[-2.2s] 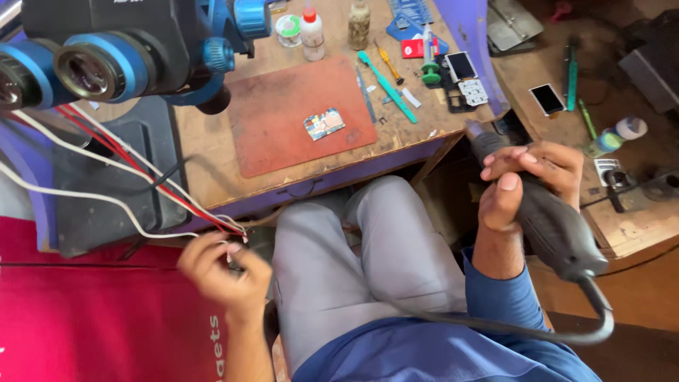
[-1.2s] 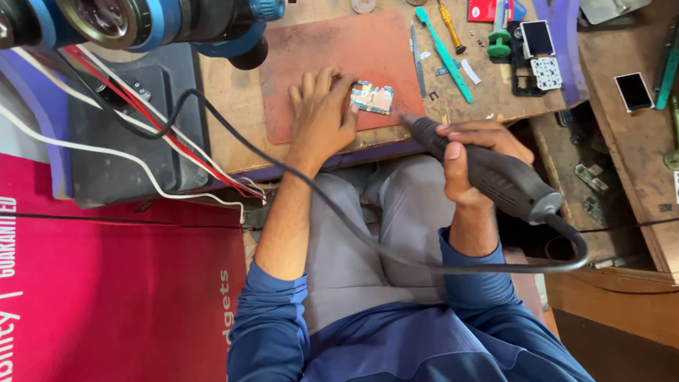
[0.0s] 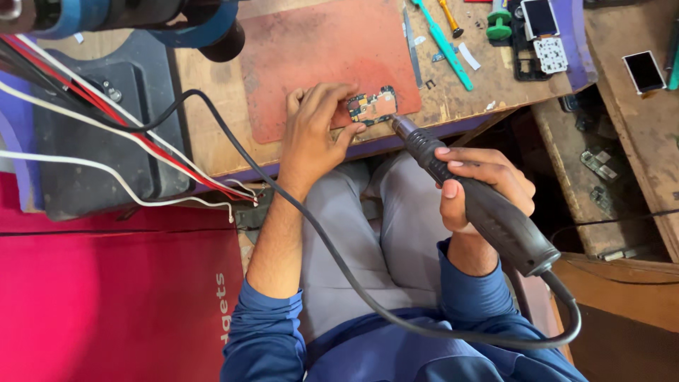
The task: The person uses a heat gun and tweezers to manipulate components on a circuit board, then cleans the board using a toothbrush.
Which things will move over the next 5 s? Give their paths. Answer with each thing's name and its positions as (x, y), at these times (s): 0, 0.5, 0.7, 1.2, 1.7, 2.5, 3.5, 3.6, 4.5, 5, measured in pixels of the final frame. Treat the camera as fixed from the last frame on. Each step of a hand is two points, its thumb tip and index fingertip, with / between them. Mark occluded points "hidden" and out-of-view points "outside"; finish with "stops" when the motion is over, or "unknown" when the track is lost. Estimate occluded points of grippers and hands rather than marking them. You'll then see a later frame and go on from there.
black heat gun: (477, 202) (463, 200) (464, 189) (466, 189) (453, 185) (435, 186) (449, 204) (449, 207) (443, 208) (442, 206)
left hand: (362, 129)/(351, 86) (360, 129)/(355, 90) (361, 127)/(353, 88) (364, 126)/(356, 88) (358, 122)/(346, 92) (354, 120)/(345, 78) (347, 131)/(346, 90) stops
right hand: (444, 177)/(457, 162) (430, 176)/(447, 164) (436, 179)/(450, 163) (434, 177)/(447, 168) (423, 173)/(433, 164) (409, 175)/(418, 167) (421, 187)/(429, 180) (420, 189)/(427, 182) (416, 190)/(422, 185) (415, 192)/(425, 185)

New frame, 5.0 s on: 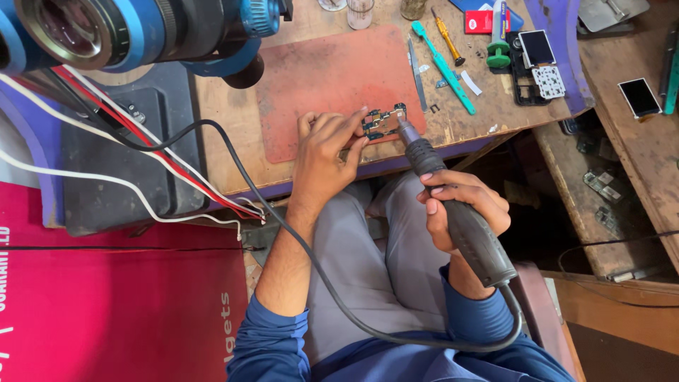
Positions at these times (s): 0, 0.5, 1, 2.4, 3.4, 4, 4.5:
black heat gun: (456, 208) (452, 204) (432, 210) (435, 216) (441, 212) (449, 216) (456, 209)
left hand: (363, 142)/(365, 110) (363, 142)/(361, 104) (361, 143)/(349, 92) (360, 141)/(362, 110) stops
right hand: (431, 195)/(439, 189) (427, 196)/(437, 188) (405, 207)/(415, 200) (409, 203)/(418, 200) (416, 197)/(424, 194) (422, 201)/(431, 198) (427, 196)/(437, 193)

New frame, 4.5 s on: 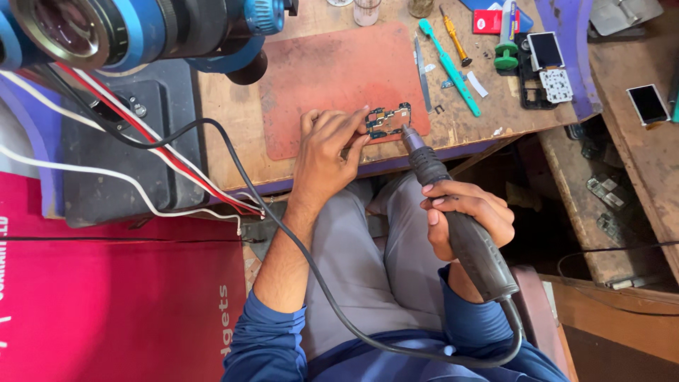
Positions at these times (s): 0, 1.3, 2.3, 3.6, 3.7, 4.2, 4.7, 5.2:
black heat gun: (459, 218) (441, 204) (441, 216) (442, 217) (441, 215) (444, 216) (454, 220) (455, 215)
right hand: (430, 203)/(440, 201) (410, 200)/(424, 193) (410, 207)/(425, 199) (414, 203)/(441, 198) (415, 203)/(441, 197) (416, 205)/(442, 199) (426, 211)/(451, 197) (425, 200)/(454, 197)

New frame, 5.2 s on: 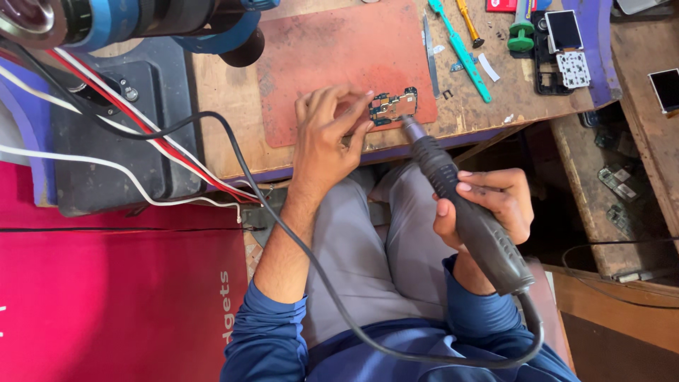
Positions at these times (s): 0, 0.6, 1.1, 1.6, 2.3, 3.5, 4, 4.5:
black heat gun: (467, 209) (467, 208) (469, 199) (456, 203) (451, 204) (472, 208) (465, 208) (461, 209)
left hand: (368, 126)/(370, 94) (371, 128)/(372, 97) (371, 129)/(373, 98) (367, 126)/(372, 99) (364, 125)/(373, 98) (375, 128)/(351, 66) stops
right hand: (436, 193)/(467, 189) (439, 192)/(468, 189) (446, 191)/(474, 181) (427, 197)/(456, 186) (421, 196)/(453, 187) (440, 186)/(471, 183) (434, 189)/(465, 186) (430, 191)/(461, 188)

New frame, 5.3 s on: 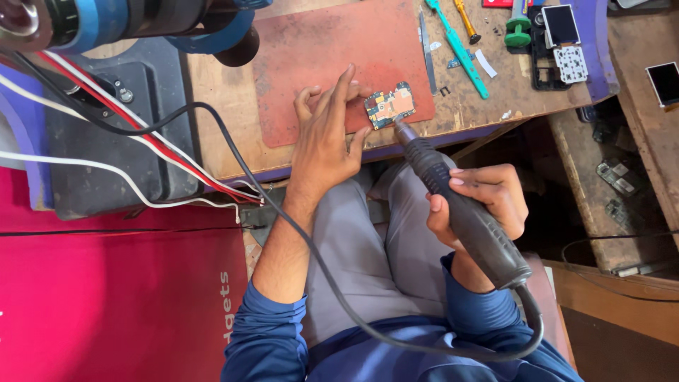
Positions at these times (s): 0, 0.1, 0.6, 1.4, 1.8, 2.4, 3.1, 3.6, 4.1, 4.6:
black heat gun: (462, 207) (468, 204) (475, 201) (457, 209) (456, 196) (463, 198) (465, 200) (465, 202) (462, 202) (460, 201)
left hand: (367, 134)/(349, 66) (372, 136)/(348, 66) (378, 128)/(352, 65) (363, 137)/(352, 76) (364, 138)/(351, 77) (373, 131)/(353, 78) (367, 129)/(359, 83) (361, 119)/(358, 84) stops

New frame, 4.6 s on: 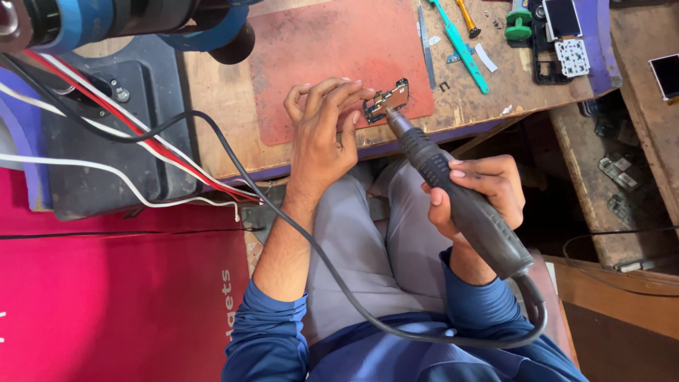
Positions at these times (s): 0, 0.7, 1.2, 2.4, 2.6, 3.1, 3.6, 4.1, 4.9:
left hand: (355, 114)/(357, 82) (353, 112)/(357, 89) (350, 116)/(368, 95) stops
right hand: (432, 184)/(460, 175) (433, 181)/(464, 176) (437, 180)/(467, 177) (432, 189)/(462, 179) (433, 182)/(462, 177) (435, 180)/(465, 176) (438, 178)/(468, 175) (436, 178)/(465, 176) (445, 178)/(472, 172)

